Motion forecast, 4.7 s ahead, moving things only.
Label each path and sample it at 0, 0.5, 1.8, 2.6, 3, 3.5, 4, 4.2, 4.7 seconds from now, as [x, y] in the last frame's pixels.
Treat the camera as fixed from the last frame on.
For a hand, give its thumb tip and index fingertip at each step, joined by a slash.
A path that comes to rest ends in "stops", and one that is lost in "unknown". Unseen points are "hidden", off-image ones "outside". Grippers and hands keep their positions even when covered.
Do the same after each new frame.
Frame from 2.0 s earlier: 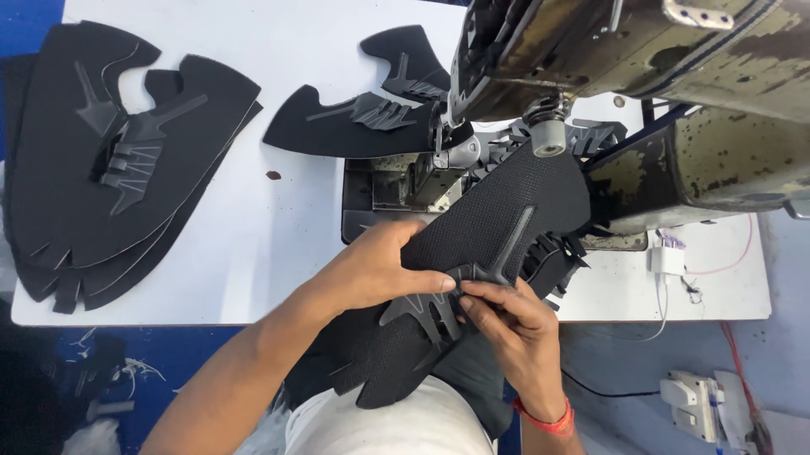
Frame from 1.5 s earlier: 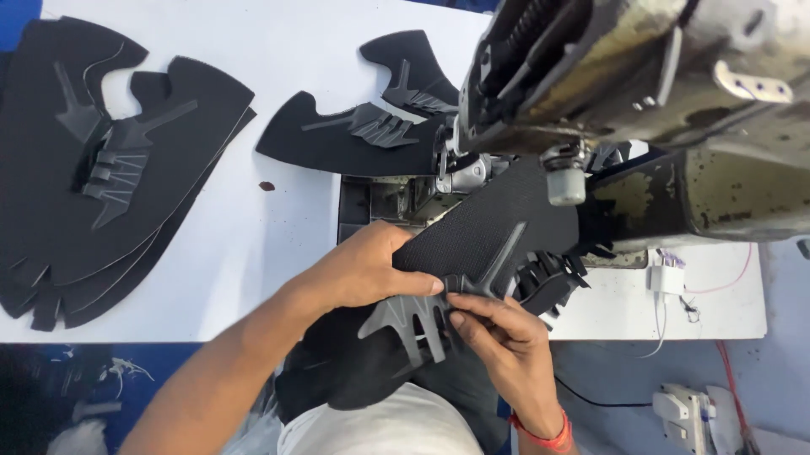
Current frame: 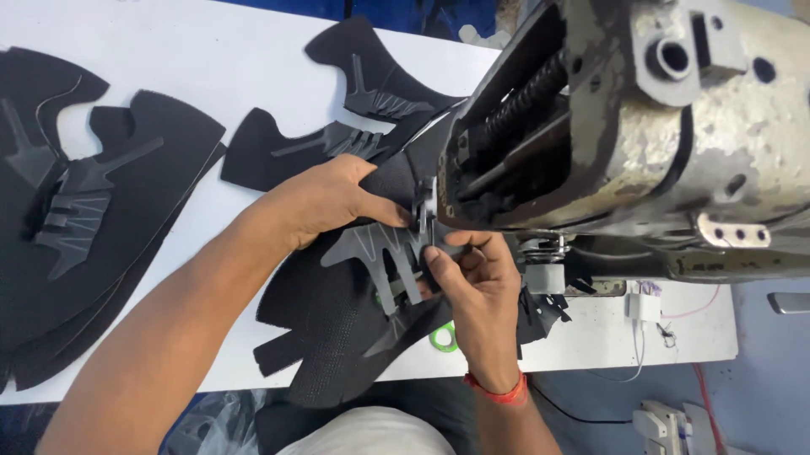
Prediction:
black shoe upper with grey overlay: [390, 259] [380, 258] [369, 262] [392, 255] [391, 248] [393, 239] [406, 227] [407, 223] [407, 218]
left hand: [404, 221]/[408, 211] [401, 255]/[382, 181] [395, 245]/[382, 179] [414, 253]/[381, 180] [416, 261]/[382, 182] [415, 254]/[382, 176] [416, 250]/[391, 149] [416, 249]/[398, 147] [413, 240]/[420, 134]
right hand: [436, 252]/[448, 241] [436, 266]/[428, 237] [429, 264]/[423, 255] [440, 267]/[443, 237] [436, 268]/[441, 235] [435, 263]/[442, 231] [444, 245]/[447, 221] [445, 247]/[450, 225] [440, 239]/[448, 219]

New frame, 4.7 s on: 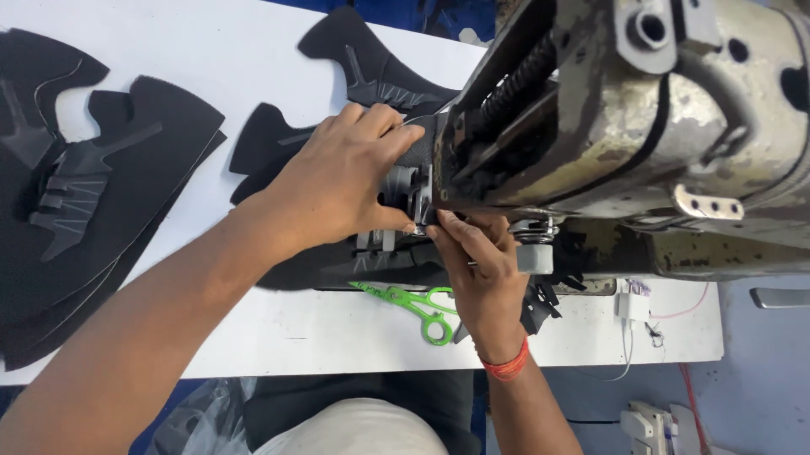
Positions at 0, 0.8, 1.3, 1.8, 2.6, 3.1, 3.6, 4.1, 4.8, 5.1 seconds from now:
black shoe upper with grey overlay: [399, 209] [401, 221] [378, 230] [379, 224] [386, 225] [382, 228] [382, 228] [382, 228] [421, 247] [399, 263]
black shoe upper with grey overlay: [354, 91] [354, 91] [354, 91] [354, 91] [354, 91] [251, 172] [270, 268] [239, 234] hidden hidden
green-handled scissors: [410, 302] hidden hidden hidden hidden [359, 292] [391, 336] [361, 312] [363, 320] [363, 320]
left hand: [406, 232]/[413, 128] [389, 254]/[390, 230] [387, 260]/[392, 243] [391, 247]/[396, 232] [404, 252]/[412, 251] [323, 231]/[313, 173] [311, 267]/[278, 177] [237, 215]/[160, 138] [413, 242]/[398, 175] [410, 250]/[385, 182]
right hand: [432, 231]/[439, 212] [508, 279]/[528, 267] [461, 264]/[424, 227] [459, 253]/[425, 219] [399, 439]/[392, 430] [439, 344]/[436, 317] [390, 386]/[417, 354] [395, 342]/[396, 338] [547, 286]/[591, 242] [482, 253]/[444, 228]

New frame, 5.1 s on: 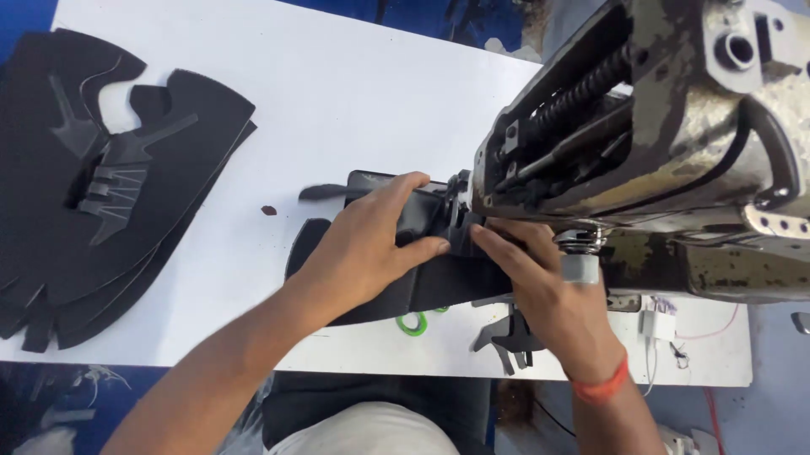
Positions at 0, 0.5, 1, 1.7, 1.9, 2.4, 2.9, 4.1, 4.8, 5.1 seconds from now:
black shoe upper with grey overlay: [437, 259] [436, 254] [436, 224] [441, 218] [448, 226] [431, 222] [424, 225] [422, 219] [432, 223] [434, 221]
left hand: [445, 247]/[422, 181] [432, 229]/[419, 167] [443, 180]/[475, 134] [504, 153]/[516, 147] [438, 167]/[398, 97] [437, 234]/[418, 167] [432, 236]/[435, 187] [445, 239]/[437, 188] [450, 241]/[437, 188] [447, 246]/[433, 184]
right hand: [516, 254]/[481, 227] [516, 241]/[464, 219] [487, 265]/[472, 226] [484, 262]/[470, 226] [522, 232]/[522, 229] [471, 264]/[465, 245] [467, 237]/[466, 217] [460, 239]/[458, 234] [484, 256]/[487, 231] [473, 254]/[477, 228]

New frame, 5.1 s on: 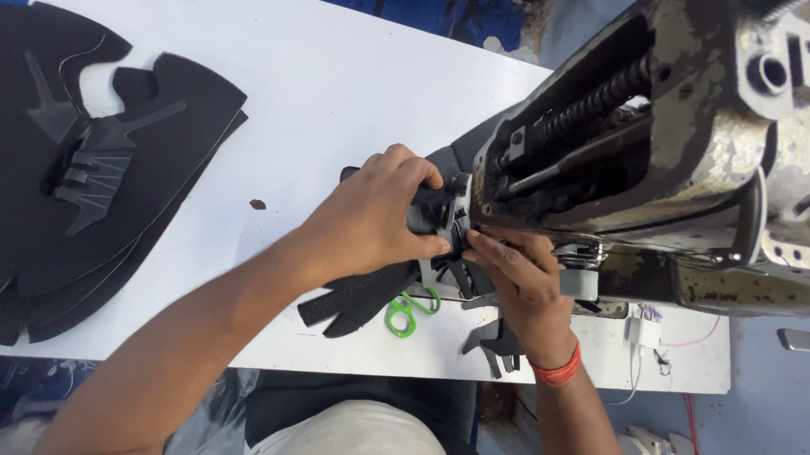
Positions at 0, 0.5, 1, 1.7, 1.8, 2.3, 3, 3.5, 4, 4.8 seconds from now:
black shoe upper with grey overlay: [428, 225] [426, 221] [427, 217] [429, 218] [429, 221] [434, 229] [432, 220] [420, 209] [419, 204] [430, 207]
left hand: [440, 251]/[428, 186] [444, 248]/[436, 179] [432, 241]/[452, 172] [433, 238]/[463, 165] [432, 241]/[461, 167] [425, 228]/[426, 215] [423, 234]/[417, 240] [424, 231]/[428, 221] [422, 233]/[426, 224] [431, 166]/[391, 56]
right hand: [467, 259]/[471, 233] [469, 253]/[476, 231] [470, 242]/[478, 223] [461, 270]/[467, 251] [408, 326]/[405, 318] [510, 292]/[516, 268] [490, 264]/[466, 228] [505, 256]/[461, 218] [492, 266]/[461, 224] [504, 294]/[504, 259]

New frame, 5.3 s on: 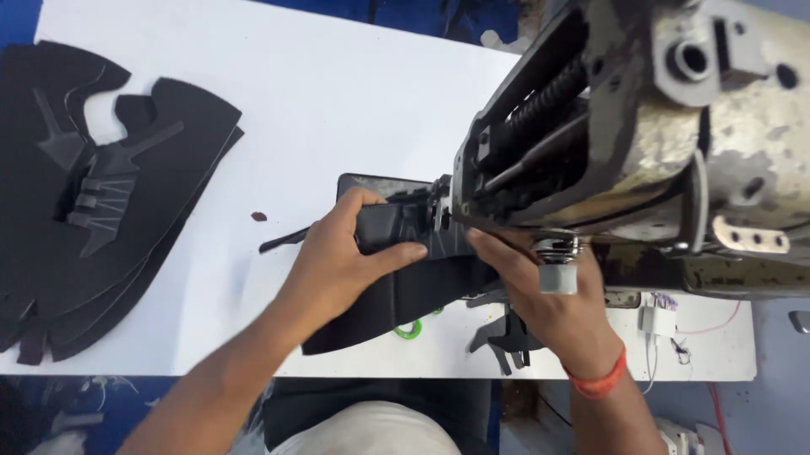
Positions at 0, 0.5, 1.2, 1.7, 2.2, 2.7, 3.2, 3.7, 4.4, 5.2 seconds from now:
black shoe upper with grey overlay: [418, 259] [408, 256] [421, 211] [424, 223] [423, 227] [412, 236] [413, 229] [409, 238] [407, 232] [415, 237]
left hand: [424, 256]/[391, 222] [400, 234]/[386, 205] [451, 170]/[474, 155] [423, 236]/[376, 180] [407, 223]/[412, 139] [421, 238]/[406, 170] [418, 239]/[410, 171] [409, 234]/[408, 177] [427, 240]/[408, 181] [428, 245]/[403, 195]
right hand: [495, 252]/[480, 228] [503, 243]/[441, 220] [458, 281]/[440, 238] [457, 284]/[437, 234] [469, 270]/[471, 249] [452, 250]/[450, 223] [449, 253]/[445, 243] [441, 255]/[438, 242] [444, 254]/[434, 246] [477, 251]/[469, 224]

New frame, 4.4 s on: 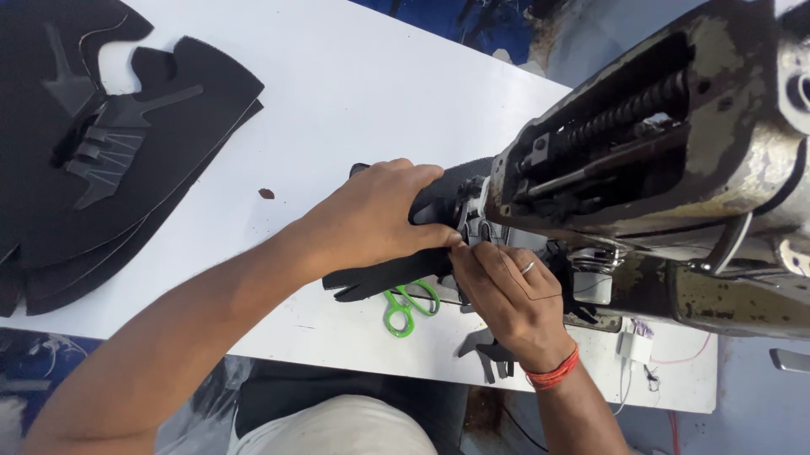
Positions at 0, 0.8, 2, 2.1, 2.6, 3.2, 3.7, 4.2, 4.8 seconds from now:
black shoe upper with grey overlay: [430, 227] [436, 233] [444, 222] [438, 219] [441, 218] [427, 219] [448, 222] [442, 213] [444, 196]
left hand: [450, 238]/[435, 176] [450, 243]/[427, 190] [452, 245]/[440, 175] [453, 238]/[442, 162] [451, 243]/[450, 150] [452, 191]/[443, 168] [445, 234]/[432, 241] [436, 226]/[440, 223] [444, 220]/[437, 215]
right hand: [465, 255]/[460, 245] [495, 256]/[494, 228] [492, 256]/[495, 227] [495, 253]/[496, 225] [499, 244]/[504, 221] [431, 304]/[400, 291] [520, 274]/[537, 254] [493, 268]/[471, 229] [515, 261]/[478, 214]

